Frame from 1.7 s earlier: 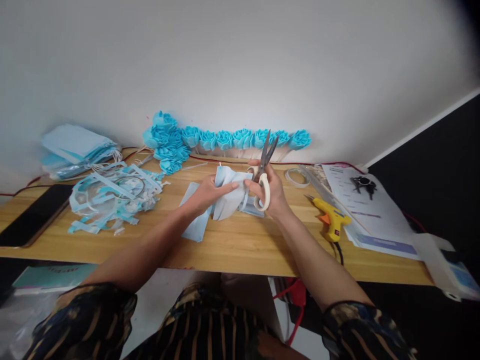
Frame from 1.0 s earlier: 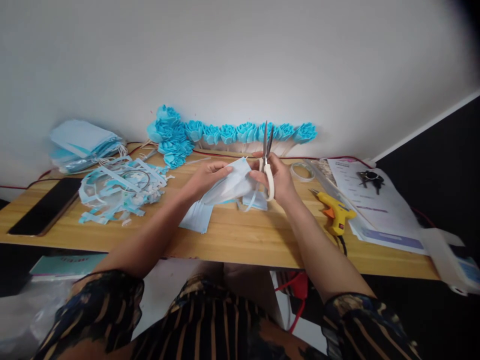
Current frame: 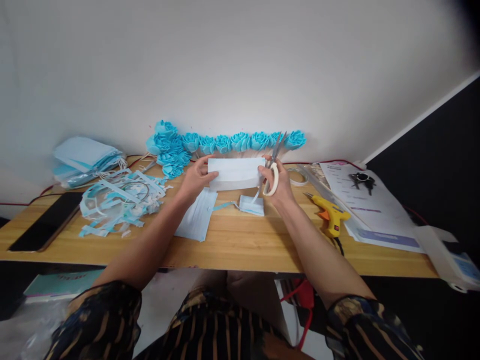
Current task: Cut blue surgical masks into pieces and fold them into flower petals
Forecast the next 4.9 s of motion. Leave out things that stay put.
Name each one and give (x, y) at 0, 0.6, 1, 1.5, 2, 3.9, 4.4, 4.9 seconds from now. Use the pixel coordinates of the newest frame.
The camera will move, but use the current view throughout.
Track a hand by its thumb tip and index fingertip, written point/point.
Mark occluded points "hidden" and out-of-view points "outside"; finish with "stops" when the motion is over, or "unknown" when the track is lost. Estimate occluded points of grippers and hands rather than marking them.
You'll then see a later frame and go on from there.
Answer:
white-handled scissors: (271, 165) (267, 168) (271, 167) (271, 168) (261, 174) (251, 179) (251, 175) (229, 197)
light blue surgical mask: (235, 173) (231, 168) (236, 165) (234, 160) (223, 168) (204, 165) (194, 159) (181, 157)
left hand: (221, 173)/(214, 156) (209, 161)/(202, 148) (215, 165)/(199, 143) (208, 163)/(209, 146) (225, 176)/(230, 158) (215, 164)/(218, 166) (205, 156)/(208, 156) (192, 155)/(180, 145)
right hand: (258, 167)/(263, 159) (251, 171)/(259, 161) (255, 169)/(263, 160) (254, 168)/(259, 167) (245, 176)/(249, 170) (236, 182)/(239, 171) (237, 178)/(240, 169) (222, 196)/(218, 202)

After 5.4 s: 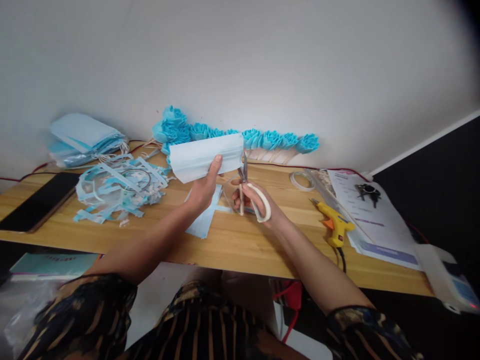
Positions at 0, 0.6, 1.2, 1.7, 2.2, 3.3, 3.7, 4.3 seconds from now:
white-handled scissors: (246, 186) (249, 183) (250, 182) (251, 182) (252, 182) (250, 182) (252, 181) (255, 181)
light blue surgical mask: (207, 157) (210, 156) (212, 157) (213, 158) (213, 157) (215, 159) stops
left hand: (220, 155)/(219, 152) (231, 167)/(226, 177) stops
right hand: (241, 183)/(233, 184) (243, 184)/(236, 180) (245, 183)/(236, 181) (245, 183)/(237, 180) (245, 183)/(237, 180) (244, 184)/(238, 182) (246, 183)/(243, 189) (249, 182)/(247, 190)

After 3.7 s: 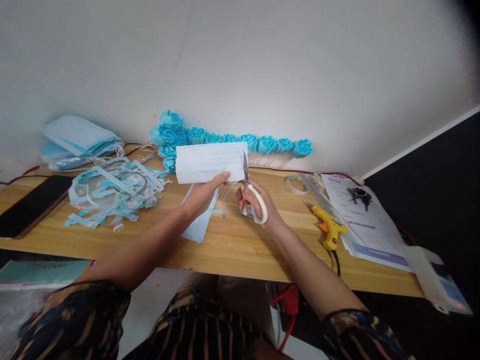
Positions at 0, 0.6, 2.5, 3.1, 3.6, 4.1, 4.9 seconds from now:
light blue surgical mask: (211, 163) (213, 165) (215, 165) (221, 169) (220, 168) (220, 168) (215, 168)
left hand: (227, 172)/(228, 174) (230, 175)/(229, 174) (220, 164)/(223, 161) (226, 169)/(226, 163) (227, 168)/(225, 160) (227, 168)/(224, 158) (229, 169)/(230, 157)
right hand: (241, 187)/(239, 193) (244, 186)/(243, 193) (245, 186)/(243, 193) (250, 183)/(247, 191) (249, 183)/(249, 194) (248, 183)/(248, 194) (241, 186)/(243, 197)

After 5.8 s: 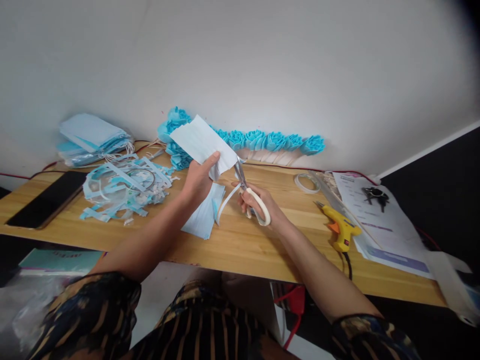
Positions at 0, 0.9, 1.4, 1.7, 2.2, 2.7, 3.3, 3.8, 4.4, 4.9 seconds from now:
light blue surgical mask: (205, 145) (211, 145) (216, 151) stops
left hand: (221, 153)/(219, 146) (227, 155)/(221, 153) (229, 157)/(224, 157) (229, 157)/(224, 157) (230, 158)/(225, 159) (228, 156)/(224, 158) (227, 156)/(223, 158) (228, 157)/(223, 158) (231, 159)/(227, 158) (232, 163)/(229, 161)

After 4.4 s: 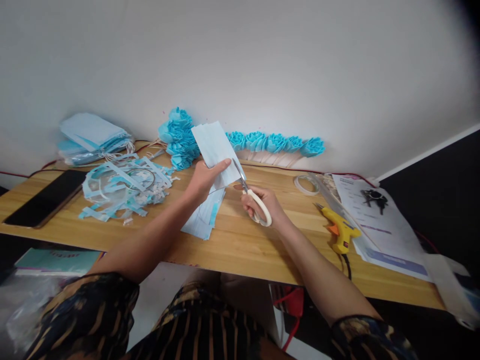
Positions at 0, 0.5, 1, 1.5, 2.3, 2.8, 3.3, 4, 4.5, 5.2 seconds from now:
light blue surgical mask: (216, 155) (218, 154) (222, 154) (224, 155) (229, 158) (228, 161) (228, 161) (227, 162) (227, 162) (229, 167)
left hand: (232, 160)/(228, 159) (233, 163)/(229, 162) (238, 167)/(231, 165) (238, 169)/(232, 166) (238, 172)/(233, 170) stops
right hand: (237, 197)/(233, 191) (238, 195)/(232, 188) (236, 197)/(236, 196) (237, 196)/(236, 197) (237, 194)/(239, 193) (240, 193)/(240, 195) (239, 194)/(242, 196) (239, 194)/(243, 197) (238, 196)/(240, 196) (238, 195)/(238, 190)

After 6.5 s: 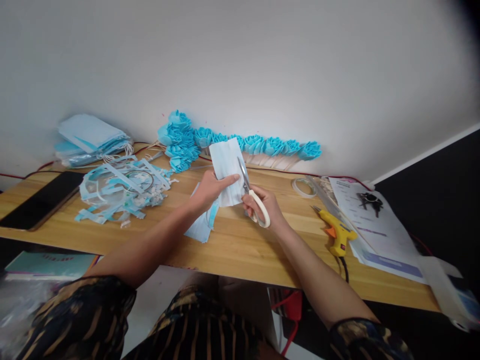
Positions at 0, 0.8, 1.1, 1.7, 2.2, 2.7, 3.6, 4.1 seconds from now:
light blue surgical mask: (229, 172) (229, 178) (229, 179) (229, 179) (230, 179) (229, 184) stops
right hand: (237, 197)/(242, 199) (236, 197)/(237, 196) (236, 197)/(238, 196) (236, 198)/(238, 197) (235, 199)/(238, 198) (236, 198)/(234, 193) stops

